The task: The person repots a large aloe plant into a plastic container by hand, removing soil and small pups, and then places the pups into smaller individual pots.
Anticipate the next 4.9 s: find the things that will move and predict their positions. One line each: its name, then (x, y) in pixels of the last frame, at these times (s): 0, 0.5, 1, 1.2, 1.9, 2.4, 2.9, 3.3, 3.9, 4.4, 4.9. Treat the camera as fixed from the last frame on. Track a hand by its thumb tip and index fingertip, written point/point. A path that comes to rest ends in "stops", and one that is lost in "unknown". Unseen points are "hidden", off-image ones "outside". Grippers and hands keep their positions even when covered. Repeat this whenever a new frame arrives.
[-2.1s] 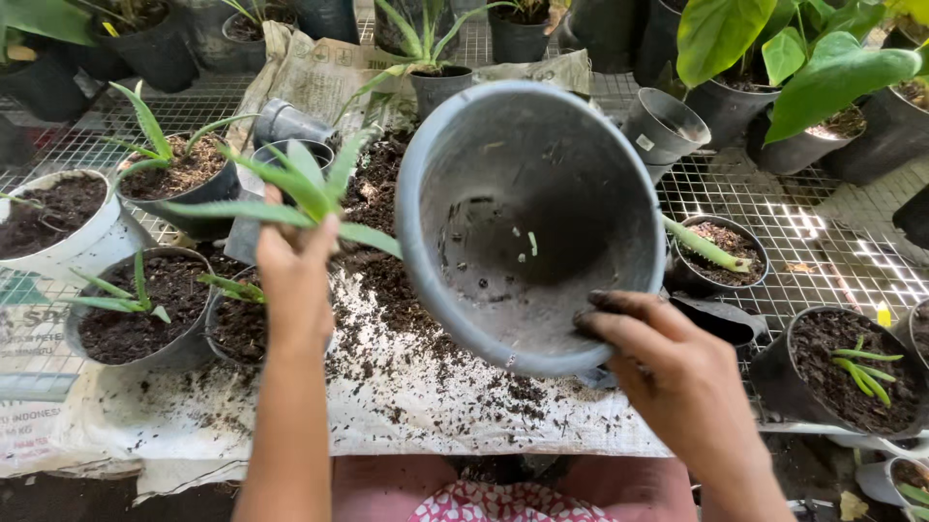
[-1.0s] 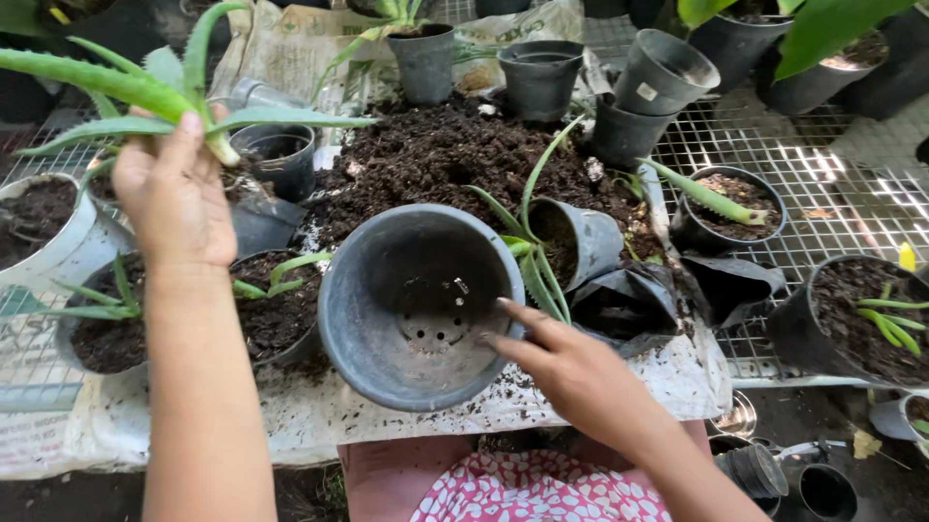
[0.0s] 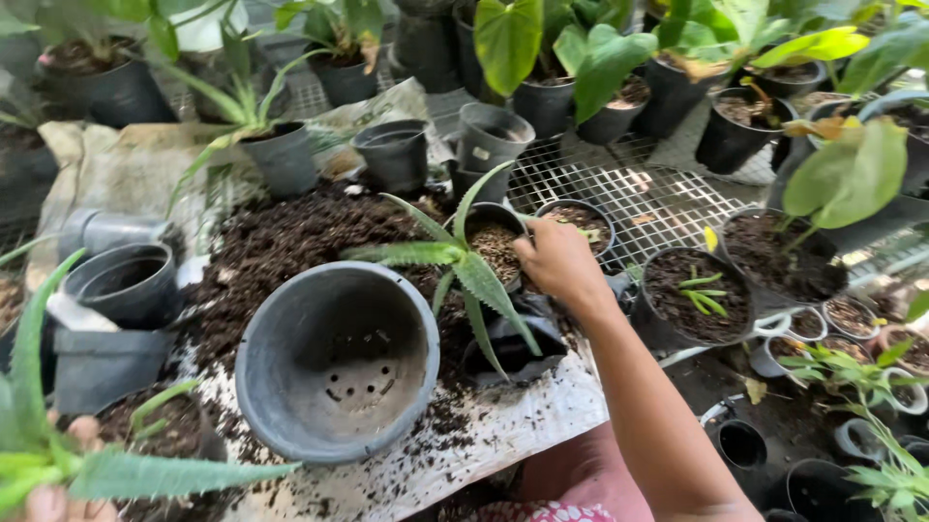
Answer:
large grey plastic pot: (337, 362) (337, 362) (337, 362) (337, 362) (348, 354) (441, 330) (419, 335) (383, 339) (399, 327) (372, 350) (372, 350)
small bare-root aloe plant: (51, 464) (100, 464) (151, 463) (160, 461) (202, 478) (175, 259) (201, 249) (216, 269) stops
blue-green aloe in small pot: (486, 254) (560, 107) (644, 162) (634, 183) stops
large long-leaved aloe plant: (254, 123) (254, 123) (254, 123) (254, 123) (254, 123) (254, 123) (254, 123) (254, 123) (263, 119) (283, 135) (350, 168)
small dark grey plastic pot: (283, 160) (283, 160) (283, 160) (283, 160) (283, 160) (283, 160) (283, 160) (283, 160) (288, 157) (290, 190) (333, 221)
right hand: (521, 240)/(532, 249) (605, 114)/(597, 135) (666, 166)/(669, 175) (650, 189)/(653, 200) (428, 352)/(426, 312) (520, 341)/(517, 298) (497, 344)/(496, 293) (458, 349)/(461, 303) (488, 346)/(473, 312) (427, 248)/(431, 203) (372, 185)/(390, 174)

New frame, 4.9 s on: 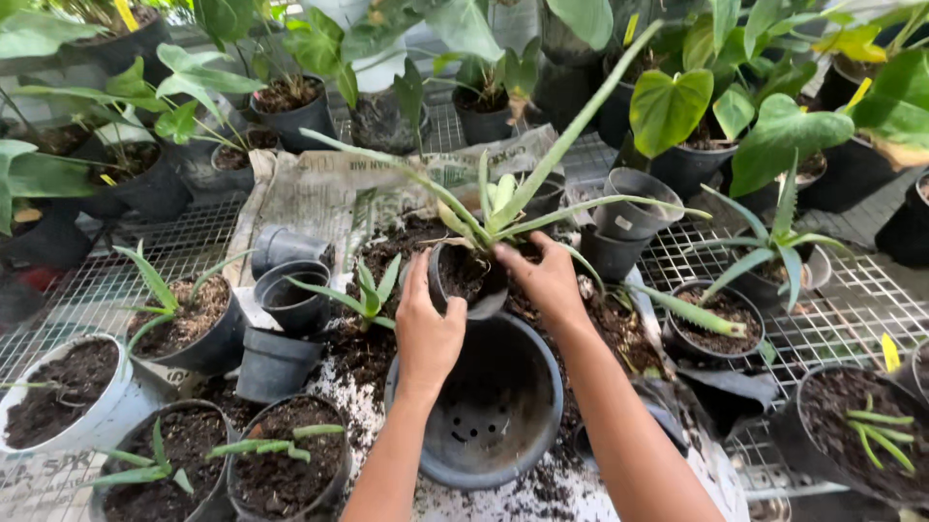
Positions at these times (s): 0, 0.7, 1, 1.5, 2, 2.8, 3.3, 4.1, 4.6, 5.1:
large long-leaved aloe plant: (489, 232) (483, 221) (481, 220) (480, 232) (566, 209) (586, 288) (587, 295) (584, 298) (571, 297) (560, 283)
small dark grey plastic pot: (467, 280) (454, 275) (455, 278) (458, 294) (465, 283) (422, 253) (393, 227) (407, 212) (357, 197) (357, 197)
left hand: (448, 301)/(424, 251) (447, 301)/(418, 242) (479, 318)/(426, 245) (481, 325)/(422, 258) (483, 317)/(425, 238) (413, 299)/(424, 198) (371, 261)/(390, 189) (439, 232)/(423, 202) (576, 314)/(508, 258) (573, 293)/(532, 250)
right hand: (505, 249)/(521, 237) (496, 218)/(523, 201) (478, 213)/(504, 195) (478, 236)/(497, 225) (580, 191)/(601, 194) (597, 296)/(612, 295) (598, 305)/(613, 297) (605, 316)/(610, 299) (621, 338)/(634, 325) (571, 311)/(573, 300)

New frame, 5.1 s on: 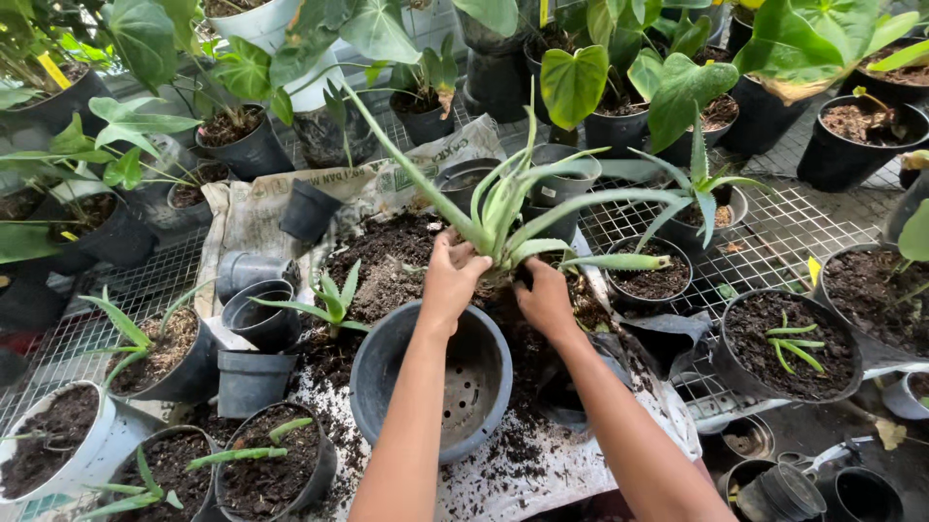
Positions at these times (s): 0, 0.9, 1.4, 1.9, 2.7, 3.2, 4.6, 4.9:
large long-leaved aloe plant: (495, 254) (428, 258) (432, 254) (421, 261) (430, 270) (435, 266) (440, 279) (442, 279)
left hand: (494, 257)/(458, 226) (462, 270)/(442, 257) (479, 274)/(445, 259) (453, 282)/(435, 270) (453, 300)/(441, 280) (451, 303)/(443, 282) (450, 309)/(449, 295) (447, 309)/(452, 304)
right hand: (514, 279)/(515, 268) (476, 317)/(469, 270) (456, 298)/(440, 272) (440, 281)/(444, 275) (463, 316)/(452, 311) (465, 301)/(456, 293) (474, 307)/(489, 302) (471, 306)/(484, 304)

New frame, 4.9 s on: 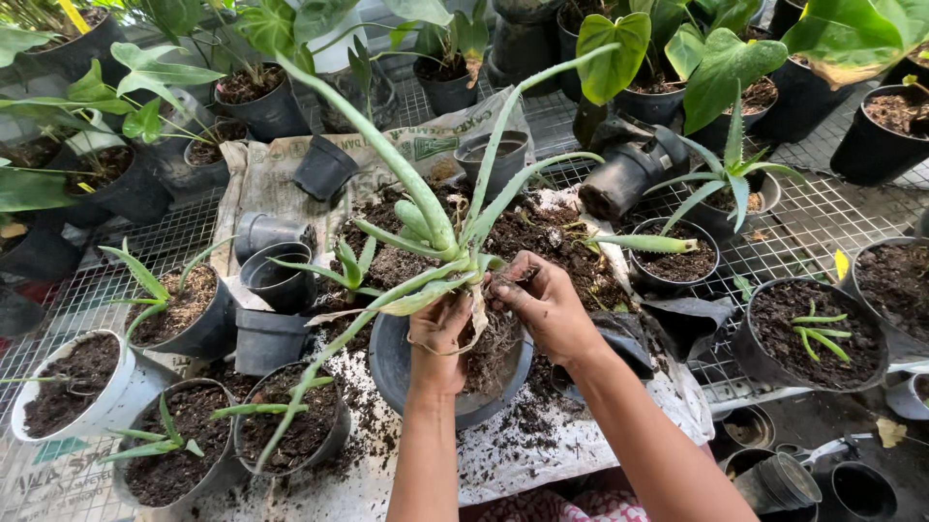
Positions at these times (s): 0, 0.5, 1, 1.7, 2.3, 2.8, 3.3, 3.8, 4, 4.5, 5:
large long-leaved aloe plant: (466, 257) (466, 276) (476, 309) (488, 298) (467, 294) (460, 299) (480, 278) (444, 315) (456, 310) (453, 305) (479, 301)
left hand: (470, 287)/(475, 282) (472, 310)/(467, 286) (491, 342)/(480, 319) (497, 342)/(485, 308) (483, 330)/(468, 309) (454, 329)/(439, 306) (465, 323)/(460, 305) (484, 339)/(483, 328) (491, 338)/(487, 325) (492, 334)/(479, 314) (502, 335)/(486, 321)
right hand: (494, 286)/(507, 284) (492, 320)/(485, 300) (513, 353)/(500, 331) (522, 325)/(517, 324) (513, 341)/(503, 320) (489, 358)/(482, 340) (487, 361)/(485, 339) (494, 353)/(493, 331) (491, 325)/(489, 314) (573, 286)/(563, 284) (492, 339)/(496, 330)

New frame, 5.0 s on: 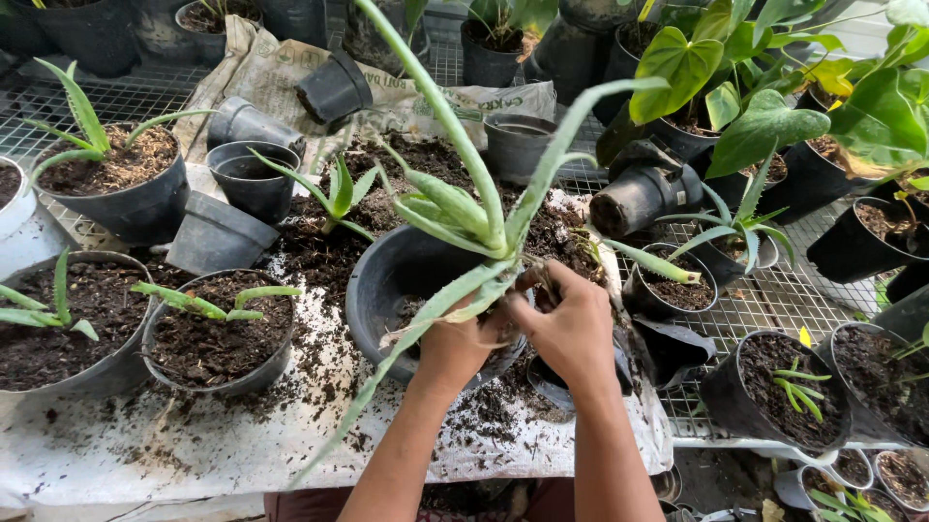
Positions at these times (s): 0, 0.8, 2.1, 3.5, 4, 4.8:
large long-leaved aloe plant: (505, 255) (519, 264) (506, 240) (488, 241) (487, 244) (498, 243)
left hand: (516, 300)/(500, 283) (519, 304)/(508, 298) (505, 281)/(514, 266) (490, 272)/(506, 273) (486, 286)/(500, 276) (491, 285)/(501, 266)
right hand: (510, 298)/(517, 290) (515, 286)/(518, 298) (528, 292)/(519, 283) (574, 262)/(579, 255) (552, 321)/(562, 317) (513, 289)/(518, 273)

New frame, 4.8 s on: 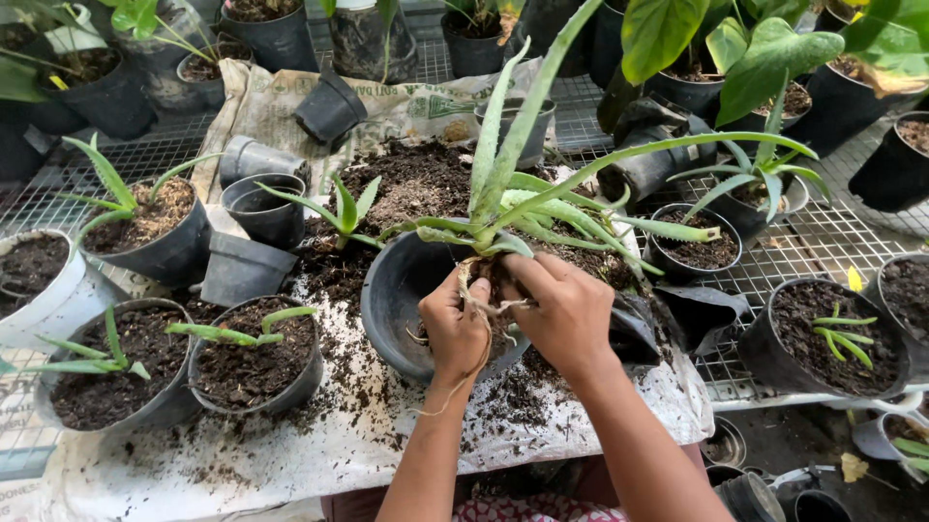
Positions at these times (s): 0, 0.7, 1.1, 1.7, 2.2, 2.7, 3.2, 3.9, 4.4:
large long-leaved aloe plant: (483, 238) (498, 230) (490, 224) (509, 226) (466, 219) (488, 217) (486, 222) (487, 214) (481, 229)
left hand: (482, 280)/(491, 260) (492, 270)/(501, 265) (500, 271)/(500, 255) (511, 275)/(497, 241) (483, 267)/(461, 237) (494, 275)/(482, 248) (491, 271)/(481, 251) (487, 265)/(470, 240) (500, 275)/(493, 232)
right hand: (507, 281)/(507, 265) (512, 274)/(516, 264) (518, 287)/(515, 282) (531, 281)/(539, 288) (630, 200)/(622, 183) (514, 278)/(509, 242) (500, 272)/(508, 249) (510, 246)/(496, 240) (509, 267)/(501, 258)

